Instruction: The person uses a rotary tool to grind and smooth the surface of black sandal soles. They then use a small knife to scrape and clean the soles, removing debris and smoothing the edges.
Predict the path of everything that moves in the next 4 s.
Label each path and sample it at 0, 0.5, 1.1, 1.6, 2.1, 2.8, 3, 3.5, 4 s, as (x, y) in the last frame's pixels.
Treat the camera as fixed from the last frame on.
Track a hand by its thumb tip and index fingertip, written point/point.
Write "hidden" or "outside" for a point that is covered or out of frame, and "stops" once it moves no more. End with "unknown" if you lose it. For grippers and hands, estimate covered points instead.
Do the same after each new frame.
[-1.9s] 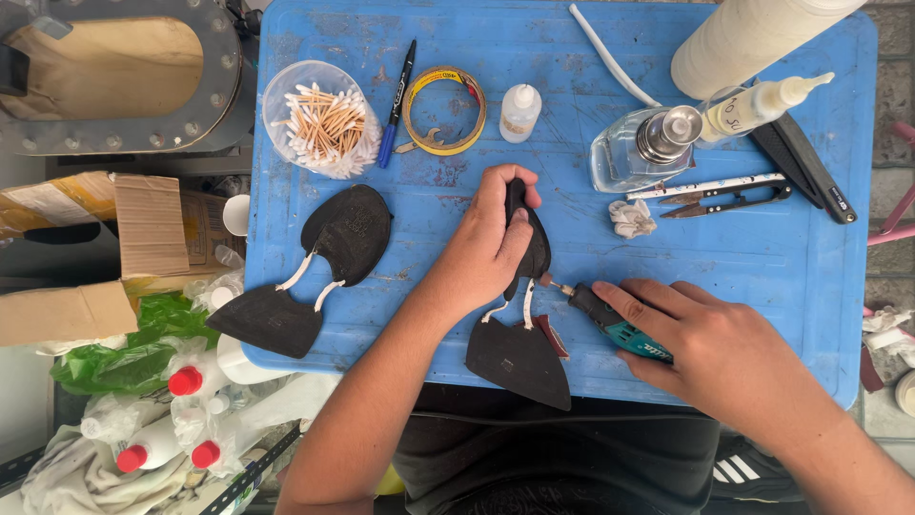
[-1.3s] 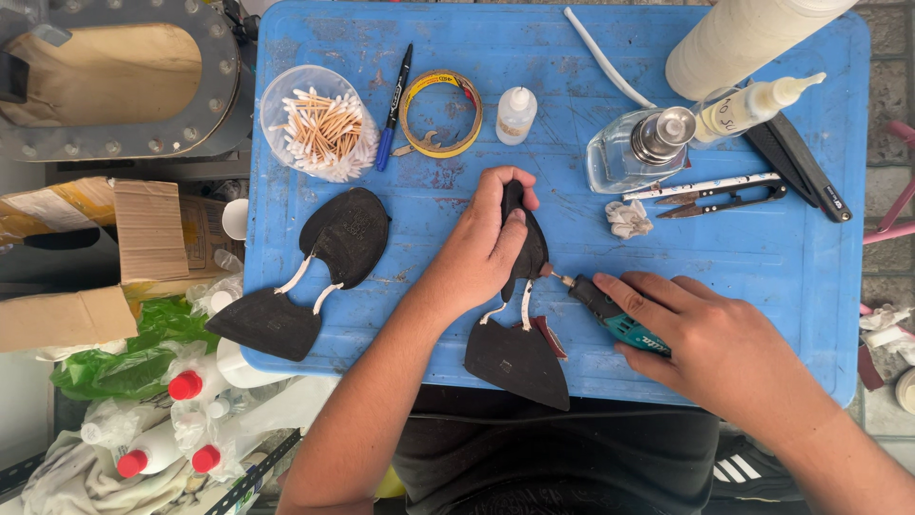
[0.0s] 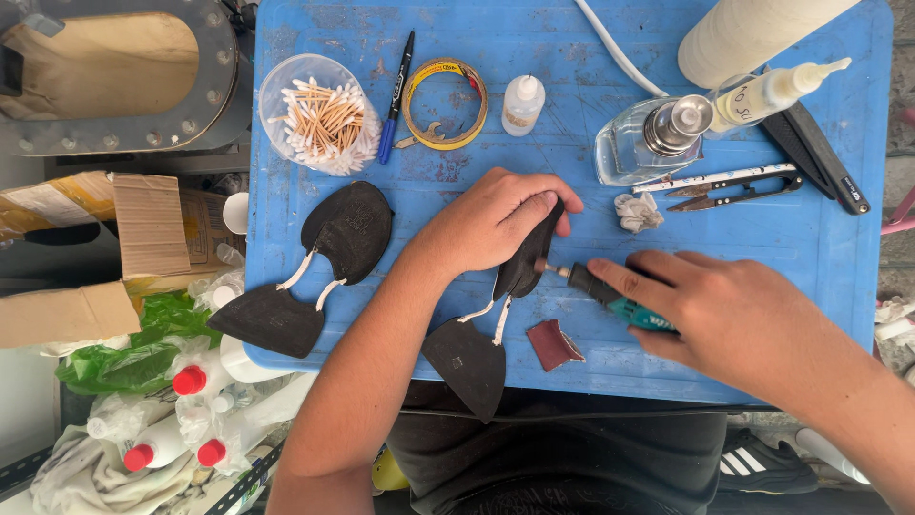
teal rotary tool: (632, 308) (633, 319) (628, 326) (626, 328) (623, 322) (628, 310) (626, 325) stops
left hand: (551, 199)/(573, 214) (559, 191)/(578, 206) (556, 189)/(578, 203) (552, 190)/(576, 204) (557, 189)/(581, 200) (546, 192)/(571, 206) (553, 188)/(579, 200) stops
right hand: (642, 337)/(593, 261) (642, 352)/(590, 271) (639, 362)/(588, 280) (636, 365)/(584, 282) (639, 358)/(588, 274) (649, 347)/(600, 265) (636, 359)/(587, 275) (633, 362)/(588, 282) (640, 359)/(590, 276)

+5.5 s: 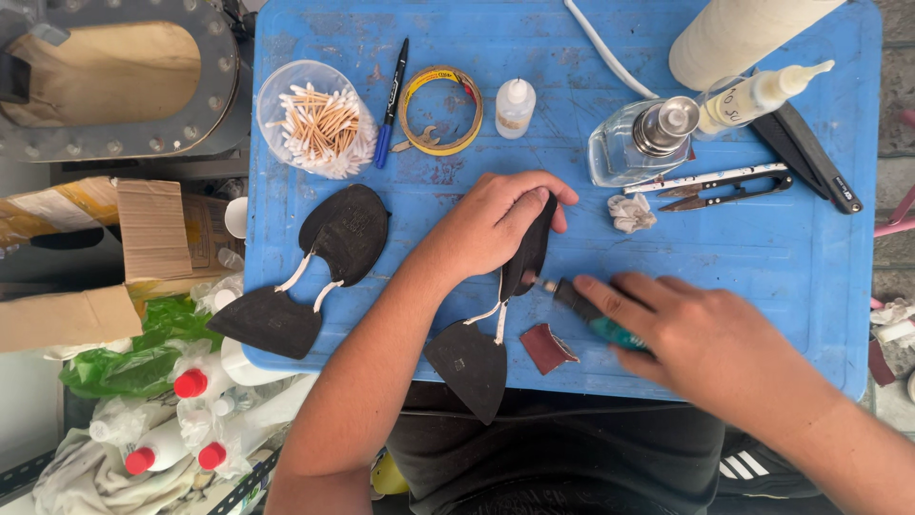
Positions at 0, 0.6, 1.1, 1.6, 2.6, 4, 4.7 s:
teal rotary tool: (612, 326) (622, 315) (625, 327) (607, 337) (624, 320) (687, 320) (700, 319)
black two-piece sandal sole with white strips: (528, 255) (528, 257) (531, 255) (528, 256) (528, 255) (504, 233) (503, 230)
curled red sandpaper piece: (546, 348) (546, 348) (546, 348) (546, 348) (546, 348) (476, 413) hidden
left hand: (547, 190)/(573, 201) (542, 196)/(569, 209) (550, 190)/(576, 201) (546, 193)/(574, 202) (542, 192)/(571, 203) (510, 283)/(451, 200) (457, 436)/(458, 405)
right hand: (620, 359)/(582, 277) (639, 348)/(594, 270) (631, 358)/(594, 278) (612, 364)/(572, 288) (629, 349)/(587, 274) (664, 357)/(647, 261) (682, 348)/(661, 264)

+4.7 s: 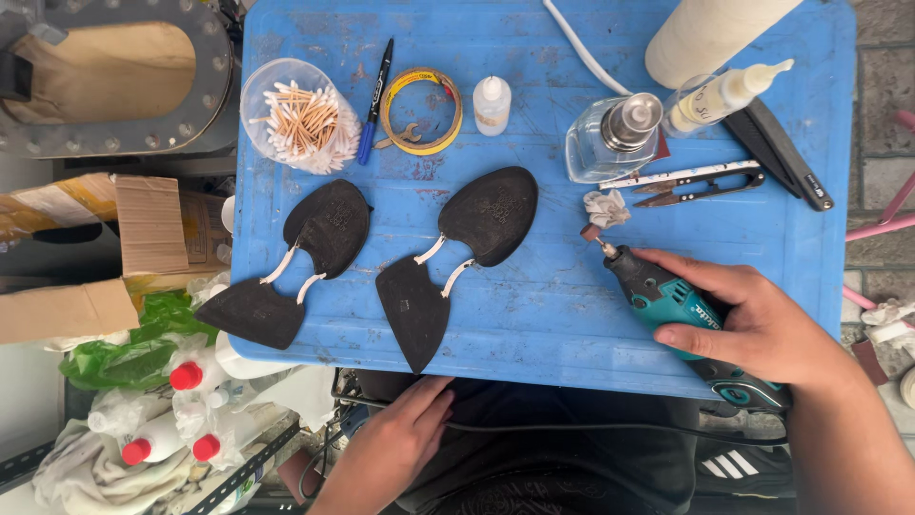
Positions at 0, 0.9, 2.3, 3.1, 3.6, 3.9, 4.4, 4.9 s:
teal rotary tool: (681, 315) (789, 298) (694, 313) (624, 314) (632, 312) (634, 317) (636, 314) (644, 311)
black two-piece sandal sole with white strips: (483, 226) (483, 226) (498, 238) (529, 249) (533, 255) (533, 260) (537, 263) (546, 260)
folded red sandpaper piece: (662, 146) (635, 140) (688, 149) stops
left hand: (444, 430)/(445, 399) (657, 193)/(666, 146) (481, 219)/(499, 184) (529, 226)/(516, 224) (529, 231)/(516, 229) (529, 236)/(516, 234) (534, 238)/(521, 238) (541, 248)/(526, 243)
right hand: (663, 343)/(644, 260) (831, 316)/(798, 219) (661, 350)/(681, 265) (613, 347)/(598, 272) (620, 342)/(606, 267) (626, 351)/(611, 274) (624, 348)/(613, 270) (631, 343)/(620, 267)

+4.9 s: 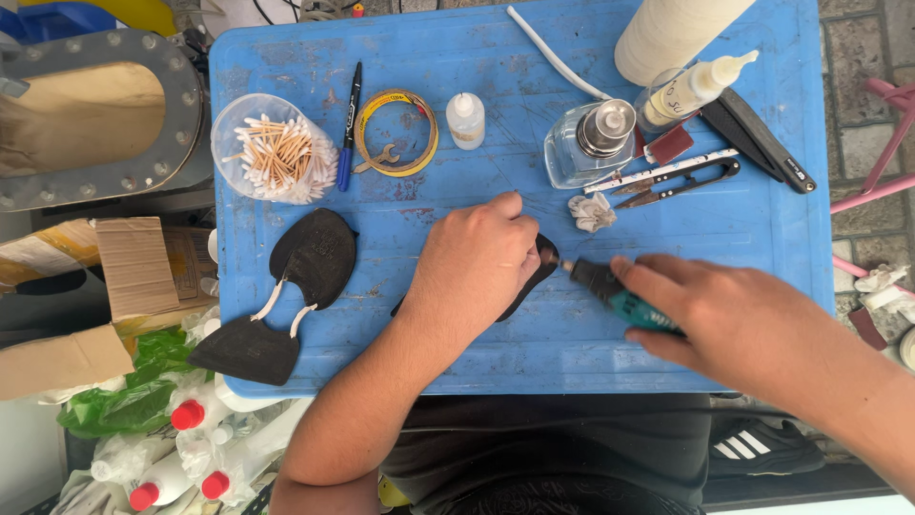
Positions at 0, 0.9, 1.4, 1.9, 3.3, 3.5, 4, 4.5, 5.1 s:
teal rotary tool: (642, 308) (652, 305) (650, 308) (628, 289) (619, 301) (624, 284) (627, 275) (620, 294) (624, 279)
black two-piece sandal sole with white strips: (539, 269) (525, 230) (528, 225) (520, 234) (514, 238) stops
left hand: (533, 255)/(518, 251) (507, 221)/(502, 198) (511, 246)/(533, 191) (492, 273)/(529, 188) (485, 285)/(527, 187) (486, 283)/(527, 183) (487, 285)/(525, 185) (487, 289)/(522, 181) (490, 293)/(520, 183)
right hand: (633, 342)/(614, 266) (640, 339)/(635, 260) (630, 340)/(632, 266) (608, 319)/(606, 239) (605, 331)/(594, 252) (606, 323)/(599, 244) (607, 311)/(607, 237) (604, 330)/(597, 257) (610, 315)/(603, 239)

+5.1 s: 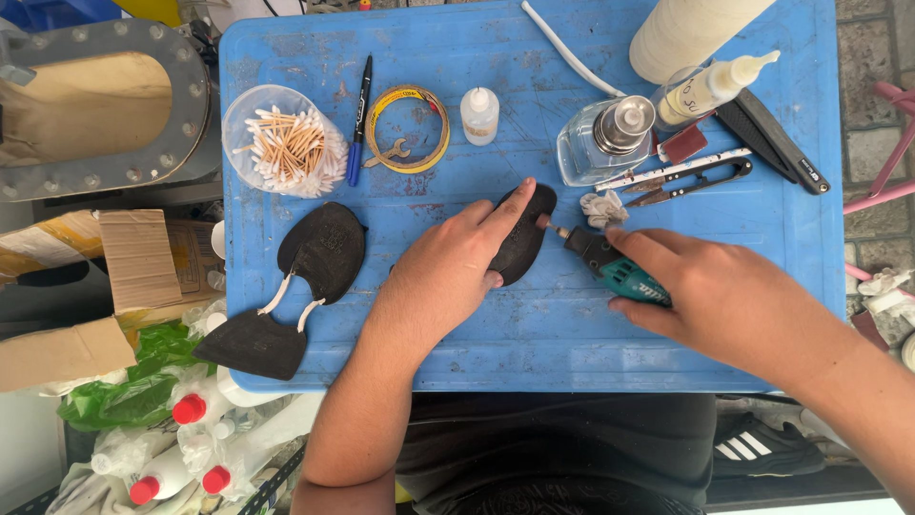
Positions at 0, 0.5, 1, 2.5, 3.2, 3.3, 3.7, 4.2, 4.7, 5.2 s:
teal rotary tool: (632, 278) (628, 283) (628, 290) (613, 308) (627, 306) (650, 313) (690, 322) (709, 318) (702, 318) (658, 318)
black two-piece sandal sole with white strips: (520, 239) (519, 240) (519, 238) (515, 238) (508, 241) (503, 240) (496, 230) (500, 318) (524, 308) (454, 303)
left hand: (496, 290)/(529, 179) (493, 286)/(530, 178) (496, 288)/(524, 173) (503, 300)/(513, 175) (495, 305)/(513, 179) (500, 301)/(516, 178) (503, 272)/(444, 220) (465, 300)/(507, 265) (514, 329)/(474, 288) (423, 287)/(428, 264)
right hand: (616, 314)/(611, 237) (613, 315)/(603, 235) (612, 330)/(606, 250) (606, 342)/(586, 264) (613, 347)/(608, 265) (626, 352)/(606, 273) (690, 333)/(637, 273) (723, 330)/(653, 267) (705, 325)/(662, 268) (639, 368)/(609, 281)

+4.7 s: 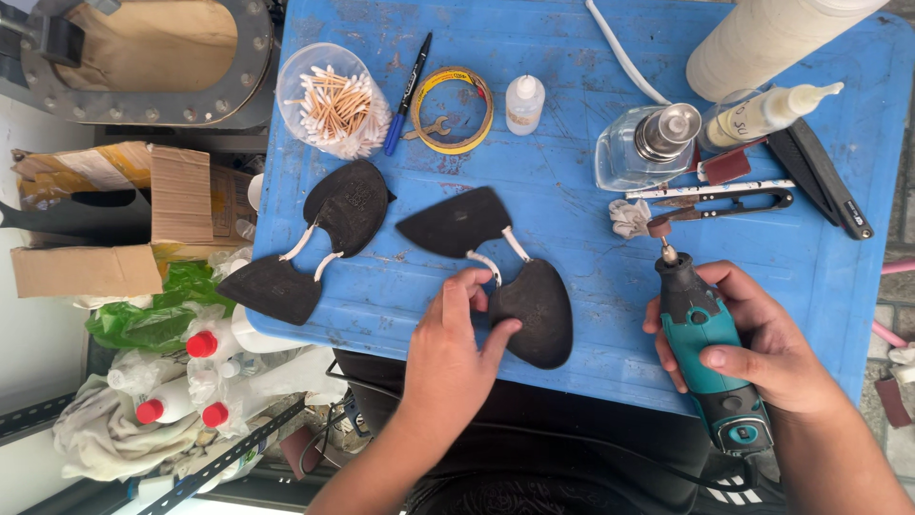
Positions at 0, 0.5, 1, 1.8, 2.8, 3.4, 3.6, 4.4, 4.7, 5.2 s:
teal rotary tool: (708, 348) (661, 337) (626, 337) (625, 328) (622, 331) stops
black two-piece sandal sole with white strips: (530, 305) (463, 287) (474, 288) (491, 271) (492, 273) (494, 273) (493, 273) (497, 273) stops
left hand: (517, 324)/(485, 276) (437, 266)/(445, 244) (471, 307)/(479, 255) (491, 309)/(477, 247) (497, 315)/(483, 244) (497, 316)/(483, 245) (498, 314)/(483, 245) (503, 315)/(484, 244) (502, 315)/(483, 244) (499, 313)/(490, 252)
right hand: (709, 354)/(677, 291) (633, 383)/(619, 292) (604, 377)/(580, 286) (604, 363)/(584, 277) (608, 363)/(583, 280) (608, 365)/(584, 282) stops

